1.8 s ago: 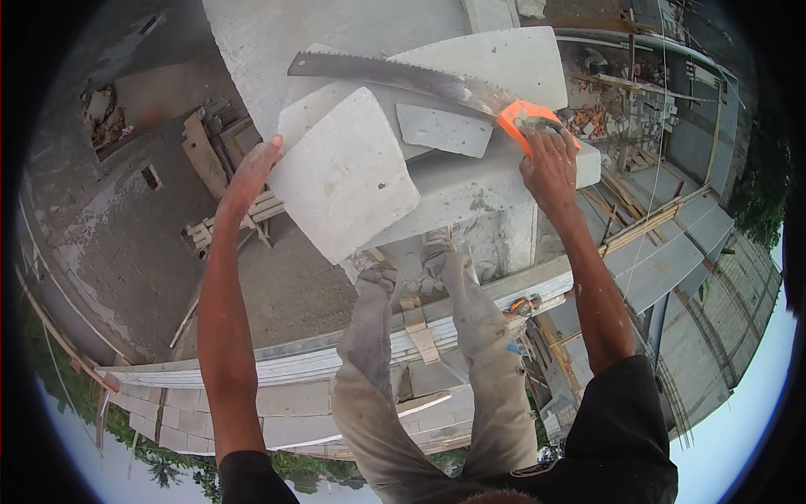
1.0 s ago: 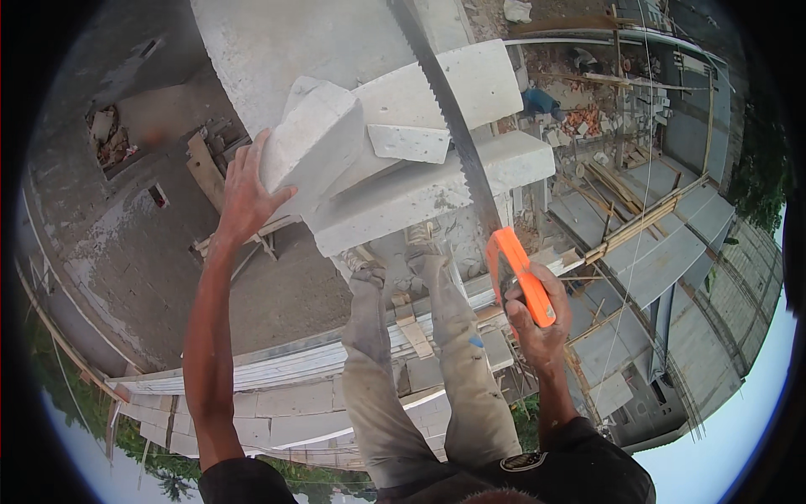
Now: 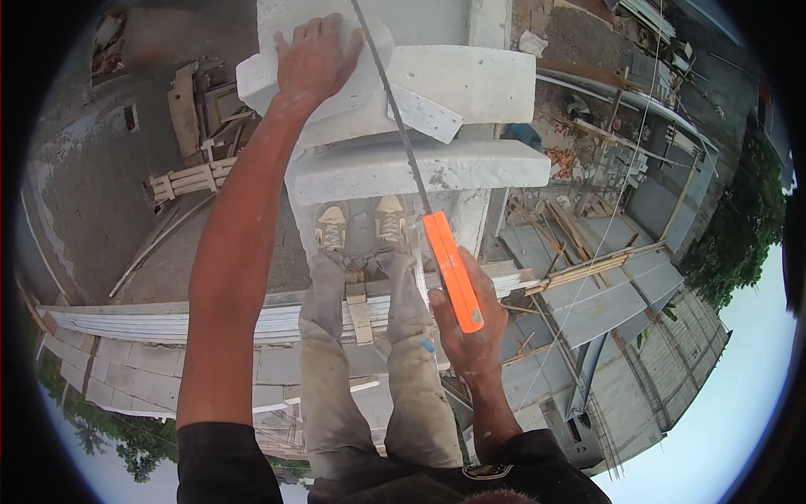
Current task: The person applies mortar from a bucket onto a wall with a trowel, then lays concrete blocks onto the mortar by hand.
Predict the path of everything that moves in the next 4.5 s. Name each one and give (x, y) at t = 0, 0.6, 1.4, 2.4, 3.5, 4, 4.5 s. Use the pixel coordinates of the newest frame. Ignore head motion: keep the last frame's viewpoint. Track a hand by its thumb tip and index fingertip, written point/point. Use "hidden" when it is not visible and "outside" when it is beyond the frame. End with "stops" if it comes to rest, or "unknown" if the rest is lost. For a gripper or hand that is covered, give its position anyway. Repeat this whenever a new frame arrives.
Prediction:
hand saw with orange handle: (418, 183) (418, 184) (436, 209) (402, 177) (415, 198) (401, 209) (395, 123)
white square concrete block: (302, 76) (306, 71) (311, 80) (301, 77) (311, 68) (303, 82) (317, 84)
left hand: (356, 36)/(334, 16) (355, 32)/(336, 14) (366, 48)/(343, 30) (358, 58)/(341, 38) (352, 49)/(333, 32) (355, 50)/(333, 34) (370, 54)/(348, 36)
right hand: (427, 296)/(459, 251) (431, 287)/(459, 250) (478, 330)/(497, 294) (438, 286)/(458, 251) (440, 311)/(461, 283) (432, 317)/(450, 287) (411, 194)/(427, 166)

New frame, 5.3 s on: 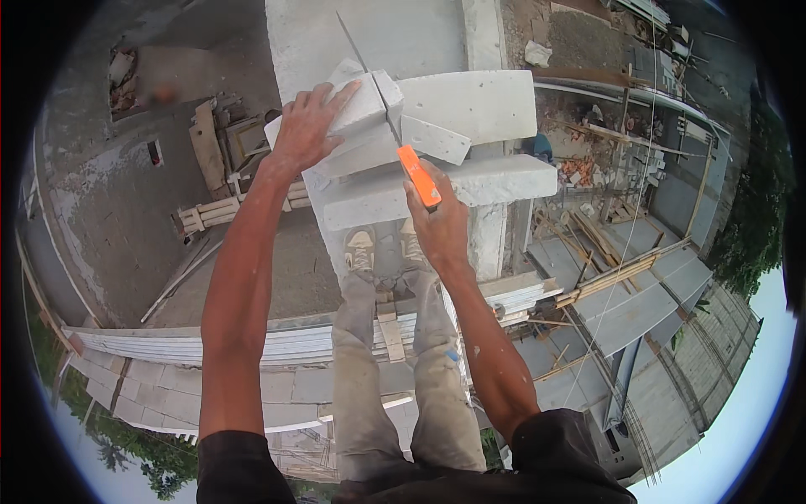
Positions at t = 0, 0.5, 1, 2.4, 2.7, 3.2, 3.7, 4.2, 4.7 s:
hand saw with orange handle: (393, 129) (387, 90) (406, 147) (406, 196) (395, 117) (419, 192) (393, 156) (376, 109) (369, 107)
white square concrete block: (334, 123) (327, 79) (323, 65) (316, 76) (319, 83) (313, 90) (317, 96) (334, 91) (329, 99)
left hand: (335, 138)/(358, 84) (353, 85)/(357, 40) (383, 63)/(374, 25) (366, 61)/(346, 27) (381, 71)/(356, 35) (351, 100)/(354, 45) (349, 108)/(354, 56) (359, 106)/(362, 55) (351, 112)/(356, 62)
right hand: (408, 186)/(425, 161) (401, 133)/(417, 116) (422, 228)/(439, 201) (425, 260)/(438, 231) (408, 158)/(419, 143) (447, 267)/(464, 238) (415, 233)/(430, 203) (397, 169)/(408, 147) (391, 170)/(401, 148)

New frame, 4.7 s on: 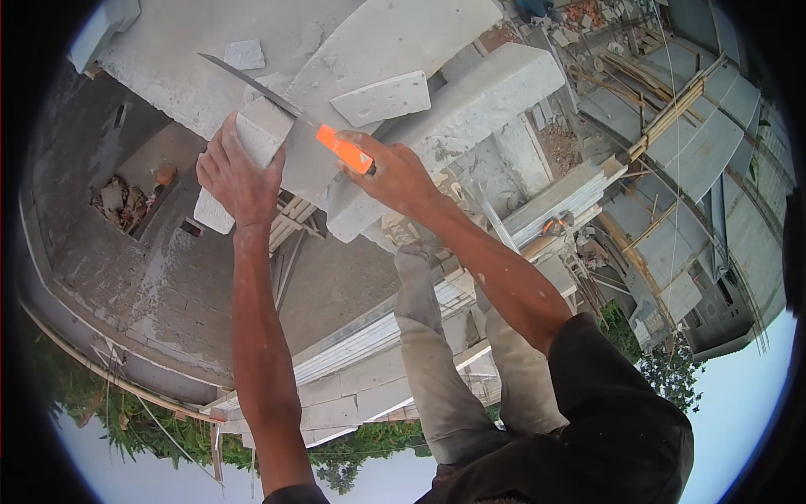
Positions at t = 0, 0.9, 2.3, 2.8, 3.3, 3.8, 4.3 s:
hand saw with orange handle: (300, 116) (305, 110) (347, 46) stops
white square concrete block: (244, 161) (243, 152) (268, 331) (383, 391) (408, 485) (373, 456) (323, 352)
left hand: (278, 146)/(234, 112) (281, 142)/(235, 106) (255, 366)/(231, 347) (373, 403)/(351, 400) (419, 497)/(393, 464) (427, 473)/(417, 443) (532, 405)/(536, 384)
right hand: (355, 174)/(352, 142) (365, 174)/(359, 141) (498, 198)/(465, 181) (542, 316)/(536, 276) outside/(346, 473) (384, 483)/(336, 447) (329, 376)/(231, 346)

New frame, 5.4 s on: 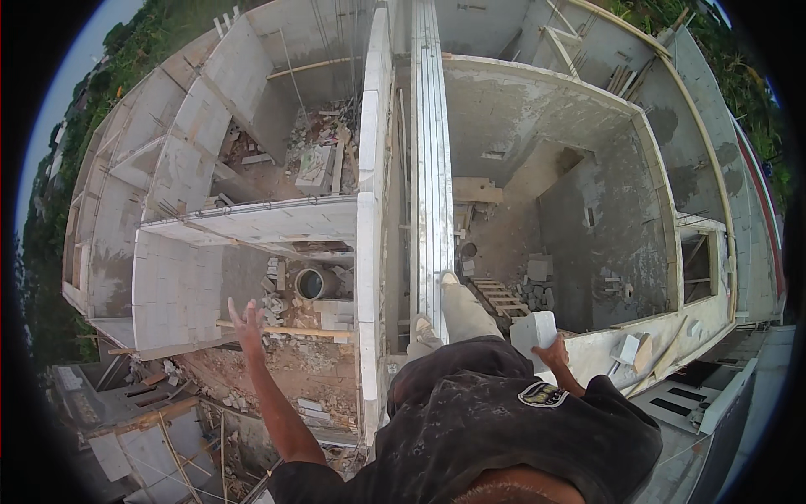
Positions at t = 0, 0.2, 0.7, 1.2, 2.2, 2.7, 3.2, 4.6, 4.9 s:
white square concrete block: (534, 338) (525, 323) (514, 234) (507, 165) (488, 57) (474, 28) (471, 16) outside outside
left hand: (250, 304)/(231, 300) (264, 292)/(247, 291) (290, 198)/(274, 204) (334, 204)/(316, 209) (364, 42)/(347, 49) (354, 25)/(340, 32) outside outside outside
right hand: (533, 351)/(558, 335) (525, 339)/(549, 323) (515, 244)/(539, 234) (505, 171)/(530, 167) (487, 58)/(505, 57) (472, 29)/(488, 30) (472, 17)/(482, 16) outside outside

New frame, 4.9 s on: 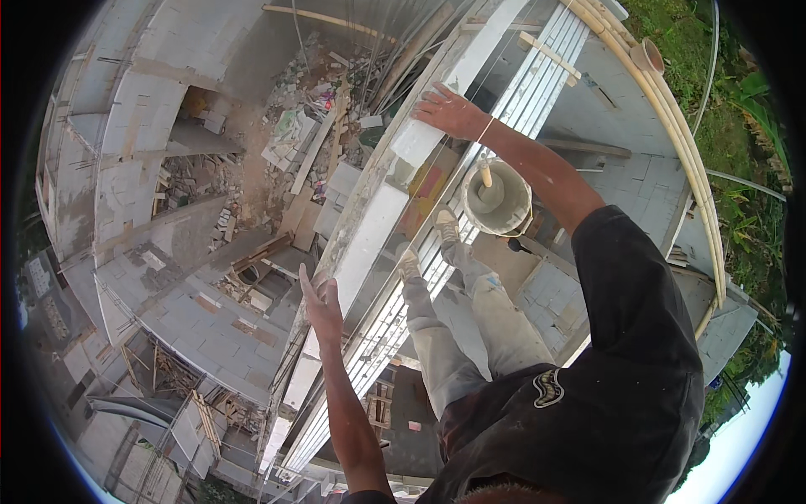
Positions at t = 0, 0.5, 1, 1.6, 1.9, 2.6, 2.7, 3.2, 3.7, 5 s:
white square concrete block: (423, 132) (409, 152) (409, 156) (408, 160) (409, 161) (396, 157) stops
left hand: (335, 283)/(304, 267) (375, 234)/(353, 202) (404, 212)/(380, 169) (401, 206)/(376, 172) (403, 206)/(377, 173) (390, 197)/(361, 171) (390, 196)/(359, 172) (391, 197)/(360, 172) (395, 198)/(365, 171) (376, 186)/(361, 179)
right hand: (434, 118)/(415, 113) (425, 147)/(398, 144) (415, 148)/(394, 144) (415, 155)/(392, 151) (413, 158)/(390, 151) (470, 175)/(469, 147) (457, 172)/(452, 145) (432, 154)/(421, 130) stops

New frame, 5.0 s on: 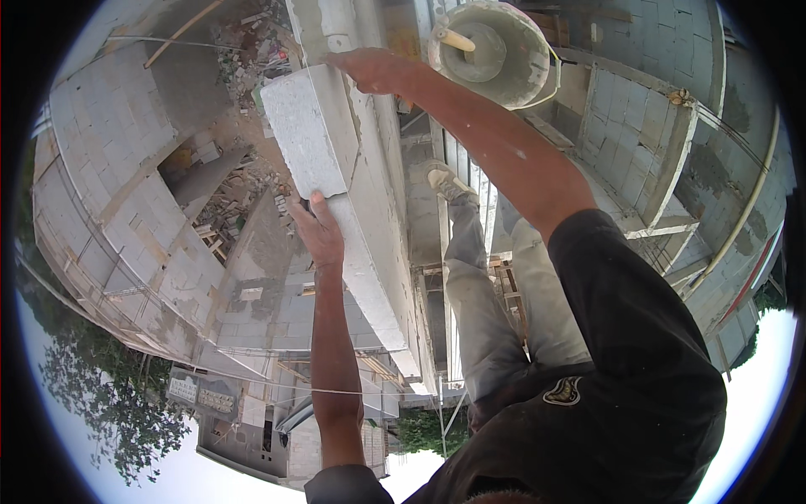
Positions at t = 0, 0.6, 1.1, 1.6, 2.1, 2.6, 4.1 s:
white square concrete block: (311, 134) (315, 130) (307, 136) (308, 142) (305, 139) (308, 127) (304, 150)
mortar bucket: (491, 57) (491, 57) (491, 57) (491, 57) (491, 57) (491, 57) (671, 121)
trowel with wooden handle: (461, 43) (461, 43) (461, 43) (461, 43) (461, 43) (461, 43) (641, 89)
left hand: (316, 195)/(301, 189) (320, 195)/(302, 189) (324, 194)/(309, 186) (333, 189)/(316, 181) (330, 188)/(310, 175) (321, 205)/(291, 187) (445, 339)/(434, 317)
right hand: (353, 78)/(323, 63) (362, 85)/(330, 62) (368, 86)/(331, 63) (378, 87)/(346, 59) (400, 75)/(370, 43) (557, 93)/(574, 86) (708, 108)/(695, 112)

